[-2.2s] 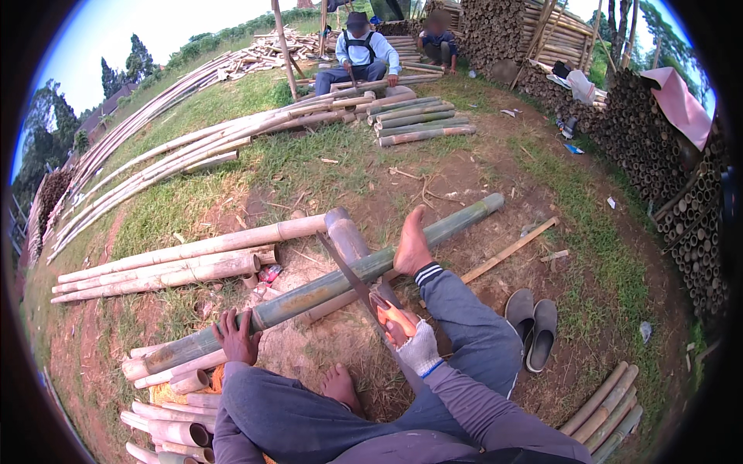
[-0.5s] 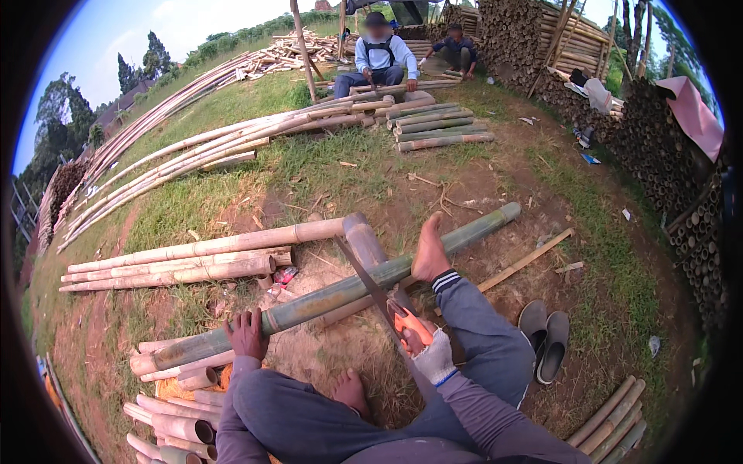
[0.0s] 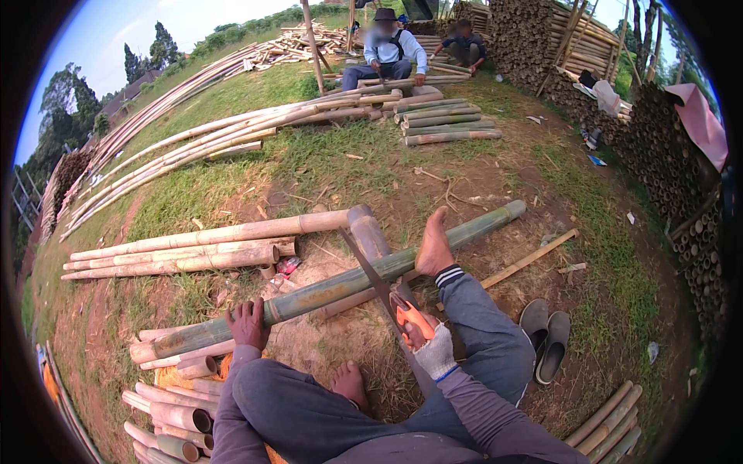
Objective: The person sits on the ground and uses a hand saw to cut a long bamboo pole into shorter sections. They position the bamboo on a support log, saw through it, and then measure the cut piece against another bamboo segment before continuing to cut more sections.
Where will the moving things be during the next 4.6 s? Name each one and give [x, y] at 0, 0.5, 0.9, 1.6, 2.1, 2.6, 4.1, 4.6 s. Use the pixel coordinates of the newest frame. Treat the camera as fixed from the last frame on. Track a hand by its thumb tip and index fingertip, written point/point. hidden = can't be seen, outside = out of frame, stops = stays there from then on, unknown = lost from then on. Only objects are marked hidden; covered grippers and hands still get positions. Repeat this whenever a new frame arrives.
right hand: [408, 325]/[408, 317] [410, 326]/[412, 315] [413, 318]/[412, 311] [410, 329]/[413, 319] [410, 314]/[415, 308] [409, 327]/[413, 319] [401, 308]/[409, 297] [400, 308]/[403, 301]

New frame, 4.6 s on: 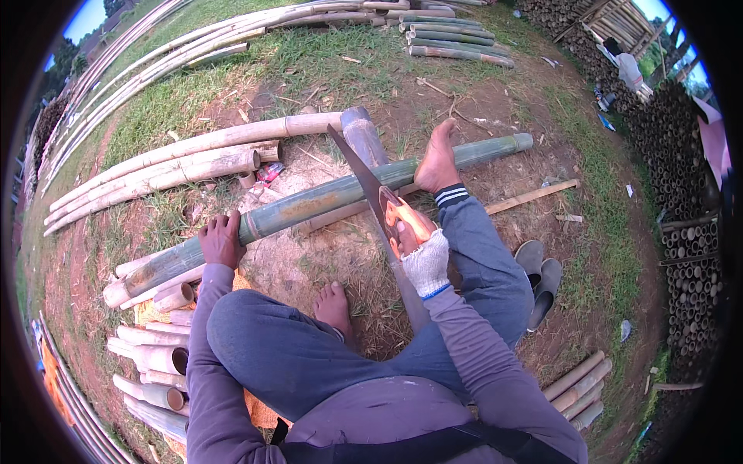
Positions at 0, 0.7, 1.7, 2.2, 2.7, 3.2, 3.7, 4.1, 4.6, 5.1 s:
hand saw with orange handle: [375, 191] [398, 239] [390, 226] [384, 219] [380, 212] [371, 192] [374, 194] [370, 190] [373, 190] [393, 224]
right hand: [399, 226]/[402, 217] [432, 285]/[435, 267] [425, 274]/[427, 259] [416, 266]/[421, 252] [412, 256]/[413, 244] [398, 226]/[401, 221] [400, 237]/[406, 224] [396, 230]/[400, 223] [393, 206]/[401, 195] [433, 261]/[435, 242]

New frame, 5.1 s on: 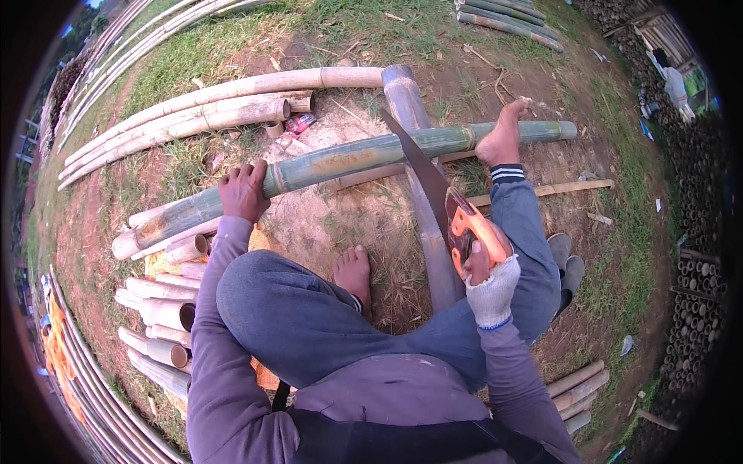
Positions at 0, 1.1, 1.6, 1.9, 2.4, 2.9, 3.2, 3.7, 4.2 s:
hand saw with orange handle: [439, 194] [428, 185] [411, 156] [444, 222] [441, 224] [433, 220] [408, 142] [414, 142] [417, 155]
green bamboo pole with pale end: [342, 159] [348, 159] [372, 149] [360, 157] [357, 155] [357, 155] [366, 152] [350, 157] [326, 165]
right hand: [475, 241]/[480, 221] [455, 237]/[466, 217] [438, 195]/[449, 179] [486, 275]/[487, 253] [476, 275]/[479, 256] [463, 263]/[468, 243] [429, 174]/[438, 167] [431, 173]/[439, 166] [437, 187]/[439, 176]

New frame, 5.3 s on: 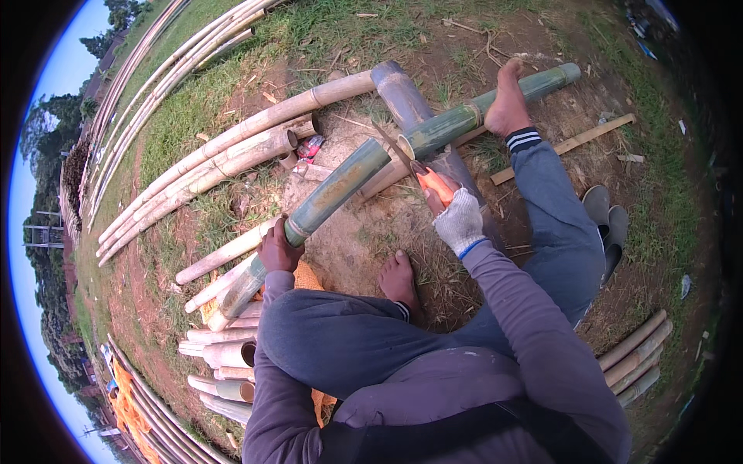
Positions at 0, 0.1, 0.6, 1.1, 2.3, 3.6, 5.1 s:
hand saw with orange handle: [411, 165] [409, 188] [420, 210] stops
green bamboo pole with pale end: [304, 220] [297, 228] [302, 243] [304, 248] [304, 248] [304, 248] [294, 273]
short green bamboo section: [485, 107] [485, 107] [485, 107] [501, 99] [598, 129] [630, 275] [646, 367]
left hand: [298, 245]/[283, 222] [294, 251]/[278, 229] [321, 250]/[297, 222] [342, 217]/[336, 188] [589, 181]/[602, 101] [509, 189]/[534, 148] [307, 252]/[304, 239]
right hand: [429, 196]/[439, 179] [427, 234]/[438, 208] [428, 181]/[428, 140] [455, 143]/[442, 97] [581, 170]/[612, 102] [625, 280]/[610, 265] [490, 242]/[491, 222]

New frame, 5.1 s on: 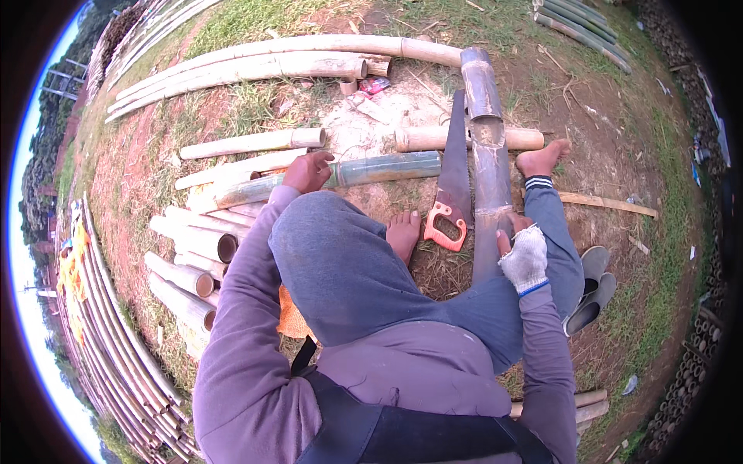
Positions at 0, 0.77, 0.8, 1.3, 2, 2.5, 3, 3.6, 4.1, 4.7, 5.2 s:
green bamboo pole with pale end: [319, 176] [292, 166] [289, 162] [473, 114] [538, 123] [529, 131] stops
flat bamboo measuring stick: [598, 202] [598, 202] [598, 202] [598, 202] [605, 202] [604, 208] [622, 210] [579, 172] [555, 144] [533, 124] [534, 118]
left hand: [333, 168]/[336, 156] [287, 179]/[291, 158] [284, 177]/[287, 152] [470, 131]/[468, 84] [455, 135]/[455, 103] [437, 140]/[433, 114] [441, 119]/[437, 89] [492, 195]/[500, 180] [464, 155]/[470, 151] [449, 125]/[448, 113] [443, 126]/[444, 113]
right hand: [504, 240]/[514, 223] [442, 260]/[455, 254] [442, 258]/[455, 252] [420, 139]/[434, 128] [558, 194]/[568, 196] [555, 199]/[562, 201] [602, 198]/[602, 196] [533, 165]/[534, 169] [510, 144]/[514, 146] [495, 122]/[492, 124] [438, 223]/[444, 220]

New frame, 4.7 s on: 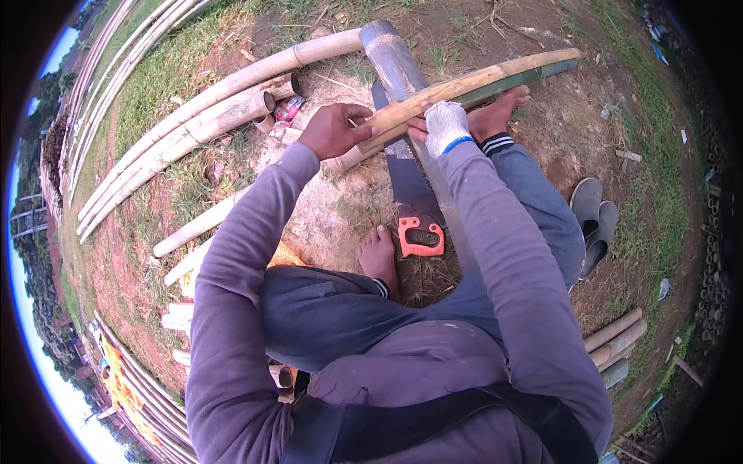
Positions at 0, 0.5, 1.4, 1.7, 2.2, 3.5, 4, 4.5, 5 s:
hand saw with orange handle: [410, 186] [408, 180] [402, 184] [405, 183] [403, 184] [430, 234] stops
left hand: [371, 134]/[367, 116] [367, 134]/[363, 117] [362, 129]/[358, 113] [360, 130]/[358, 112] [363, 130]/[362, 109] [362, 125]/[365, 108] stops
right hand: [424, 99]/[422, 100] [407, 230]/[412, 221] [411, 251]/[412, 241] [412, 252]/[411, 241] [402, 259]/[415, 248] [455, 311]/[461, 299] [454, 313]/[461, 303] [455, 311]/[461, 302] [449, 313]/[456, 302]

